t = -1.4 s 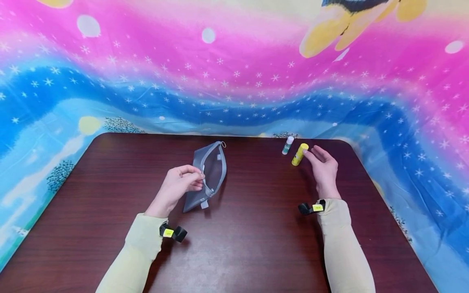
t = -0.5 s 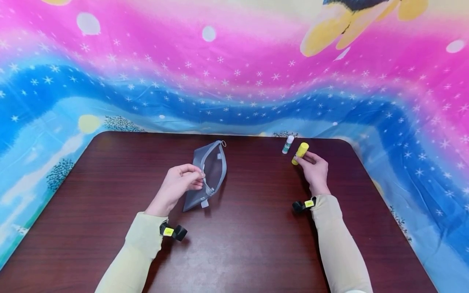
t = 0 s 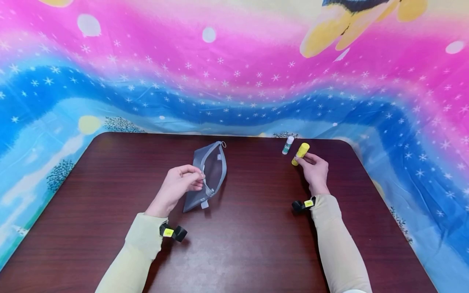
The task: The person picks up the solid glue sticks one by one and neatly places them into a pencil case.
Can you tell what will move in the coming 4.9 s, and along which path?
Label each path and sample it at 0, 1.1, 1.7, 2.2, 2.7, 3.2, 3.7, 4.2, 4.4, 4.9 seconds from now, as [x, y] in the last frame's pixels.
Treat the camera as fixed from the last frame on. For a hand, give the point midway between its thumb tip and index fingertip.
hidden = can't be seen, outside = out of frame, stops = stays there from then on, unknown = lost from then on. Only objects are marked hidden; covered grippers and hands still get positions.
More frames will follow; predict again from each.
yellow glue stick: [300, 155] [298, 149] [294, 145] [292, 144] [286, 144] [274, 143] [259, 149] [247, 153] [241, 157] [230, 163]
right hand: [303, 155] [301, 150] [296, 146] [294, 144] [289, 144] [277, 144] [262, 149] [251, 153] [245, 156] [232, 162]

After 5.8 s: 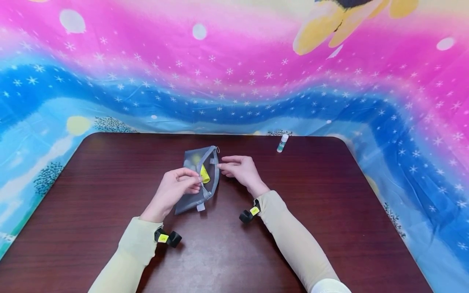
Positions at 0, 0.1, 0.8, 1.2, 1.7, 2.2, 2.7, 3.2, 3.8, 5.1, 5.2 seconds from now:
right hand: [222, 162] [223, 161] [236, 153] [255, 142] [266, 138] [277, 138] [286, 139] [290, 139] [293, 143] [287, 143] [286, 143]

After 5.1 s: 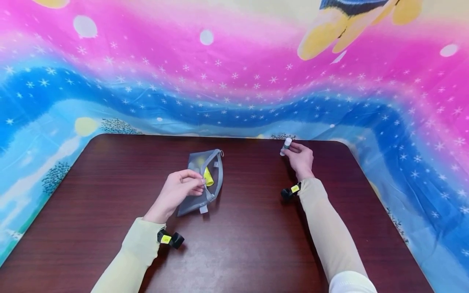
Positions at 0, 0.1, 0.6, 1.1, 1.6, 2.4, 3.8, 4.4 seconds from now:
right hand: [290, 146] [289, 146] [289, 146] [290, 145] [291, 146] [289, 142] [289, 137] [288, 137]

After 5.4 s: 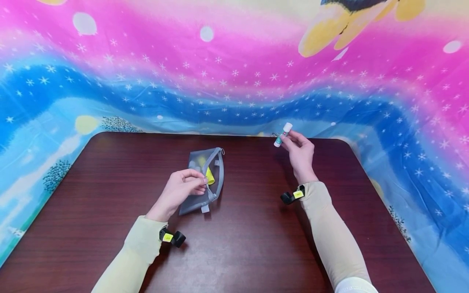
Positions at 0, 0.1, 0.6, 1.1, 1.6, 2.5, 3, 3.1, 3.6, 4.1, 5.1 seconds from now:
white and green glue stick: [283, 135] [282, 135] [279, 134] [275, 134] [269, 136] [262, 141] [256, 144] [255, 145] [251, 148] [246, 152] [231, 164]
right hand: [286, 133] [286, 133] [283, 133] [279, 132] [274, 134] [266, 139] [261, 142] [260, 142] [256, 145] [250, 149] [236, 161]

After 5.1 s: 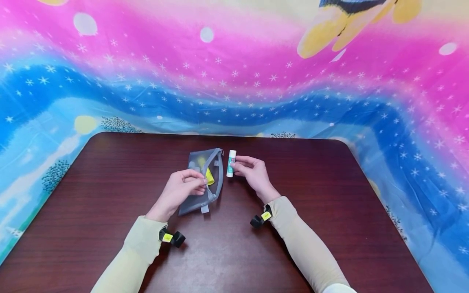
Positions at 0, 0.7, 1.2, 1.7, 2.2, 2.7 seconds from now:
white and green glue stick: [231, 164] [222, 168] [218, 171] [210, 175] stops
right hand: [235, 161] [226, 165] [221, 167] [215, 172] [225, 168] [234, 165]

